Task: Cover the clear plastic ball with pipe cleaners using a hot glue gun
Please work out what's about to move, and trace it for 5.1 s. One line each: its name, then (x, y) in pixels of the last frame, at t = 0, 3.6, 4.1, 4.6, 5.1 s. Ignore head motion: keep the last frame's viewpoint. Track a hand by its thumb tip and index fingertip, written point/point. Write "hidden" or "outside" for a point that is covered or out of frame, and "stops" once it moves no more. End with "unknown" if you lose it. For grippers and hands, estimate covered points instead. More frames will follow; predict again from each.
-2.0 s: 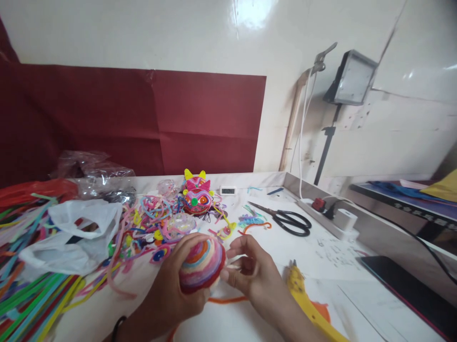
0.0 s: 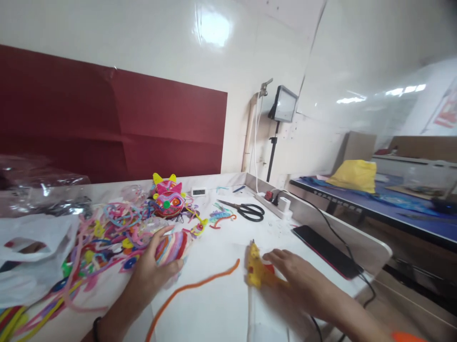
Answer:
plastic ball wrapped in colorful pipe cleaners: (173, 248) (183, 261) (185, 261) (183, 261) (178, 258)
yellow hot glue gun: (261, 272) hidden hidden (248, 272) (253, 254)
left hand: (177, 253)/(172, 228) (182, 276)/(176, 233) (187, 276)/(178, 233) (184, 280)/(178, 231) (181, 274)/(174, 229)

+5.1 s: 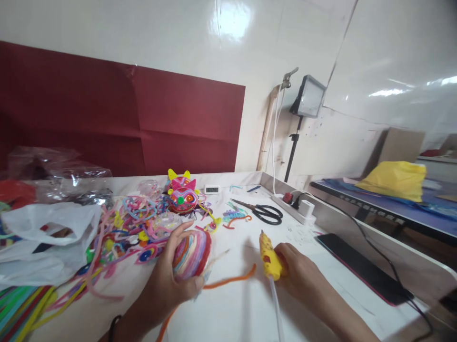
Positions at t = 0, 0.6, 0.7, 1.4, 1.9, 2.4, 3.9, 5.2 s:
plastic ball wrapped in colorful pipe cleaners: (192, 256) (200, 263) (200, 263) (202, 266) (203, 269) (208, 278) (205, 270) (199, 260)
yellow hot glue gun: (271, 259) (279, 274) stops
left hand: (195, 273)/(189, 225) (199, 283)/(195, 231) (198, 285)/(195, 232) (201, 285)/(197, 233) (206, 282)/(198, 234) (207, 301)/(204, 240) (210, 282)/(214, 249) (207, 280)/(207, 244)
right hand: (278, 273)/(274, 264) (242, 278)/(239, 267) (230, 272)/(228, 273) (223, 258)/(224, 267) (219, 268)/(229, 260) (227, 278)/(241, 254) (217, 295)/(228, 265) (208, 276)/(217, 254)

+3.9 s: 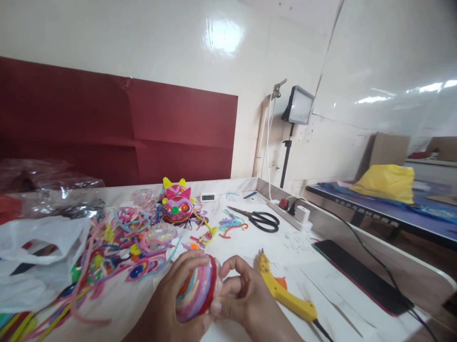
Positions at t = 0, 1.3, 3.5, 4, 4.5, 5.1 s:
plastic ball wrapped in colorful pipe cleaners: (199, 287) (192, 275) (192, 278) (192, 278) (191, 277) (191, 272)
right hand: (209, 316)/(222, 279) (201, 294)/(212, 268) (204, 282)/(219, 276) unknown

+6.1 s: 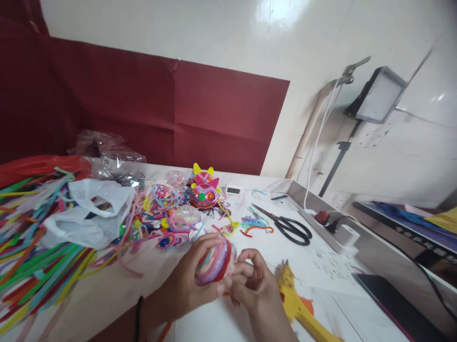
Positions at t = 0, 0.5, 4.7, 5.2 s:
plastic ball wrapped in colorful pipe cleaners: (215, 263) (210, 256) (222, 272) (221, 275)
left hand: (220, 284)/(223, 244) (214, 273)/(216, 238) (221, 302)/(224, 250) (226, 307)/(228, 256)
right hand: (225, 274)/(239, 264) (239, 273)/(235, 265) unknown

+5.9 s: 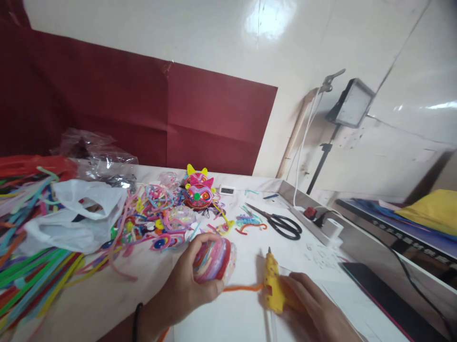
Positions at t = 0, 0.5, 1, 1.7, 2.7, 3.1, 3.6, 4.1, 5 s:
plastic ball wrapped in colorful pipe cleaners: (214, 261) (218, 266) (219, 266) (216, 263) (232, 259) (235, 257) (228, 255) (225, 257) (202, 231)
yellow hot glue gun: (275, 287) (302, 311) stops
left hand: (216, 283)/(217, 243) (218, 283)/(221, 244) (221, 285)/(223, 246) (216, 280)/(216, 241) (210, 247)/(208, 232) (222, 270)/(218, 240) (229, 278)/(214, 235) (226, 279)/(216, 236) (202, 240)/(196, 215)
right hand: (287, 301)/(279, 281) (231, 285)/(229, 296) (231, 278)/(228, 296) (232, 278)/(227, 294) (254, 260)/(253, 274) (261, 262)/(258, 277) (241, 277)/(237, 290) (236, 282)/(229, 290) (243, 283)/(230, 278)

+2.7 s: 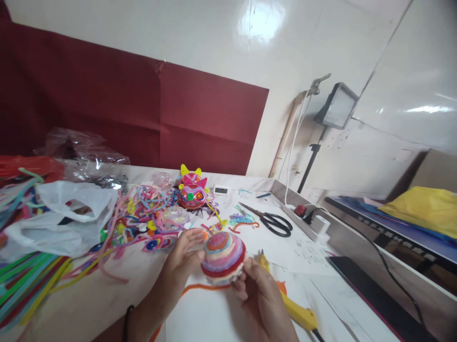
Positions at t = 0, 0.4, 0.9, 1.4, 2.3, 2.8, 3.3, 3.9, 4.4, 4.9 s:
plastic ball wrapped in colorful pipe cleaners: (224, 257) (227, 256) (219, 254) (217, 255) (194, 230) (189, 229) (192, 234) (195, 240) (194, 237) (198, 242)
orange pipe cleaner: (196, 286) (196, 286) (196, 286) (196, 286) (196, 286) (202, 286) (239, 298) (255, 272) (245, 285) (238, 294)
left hand: (202, 246)/(200, 232) (214, 268)/(211, 239) (221, 276)/(207, 235) (218, 277)/(208, 236) (194, 240)/(188, 215) (187, 234)/(182, 212) unknown
right hand: (244, 257)/(244, 271) (251, 259)/(248, 274) (231, 274)/(228, 287) (226, 279)/(220, 287) (234, 280)/(223, 277) (141, 337)/(138, 322) (155, 320)/(175, 327) (252, 249)/(243, 249) unknown

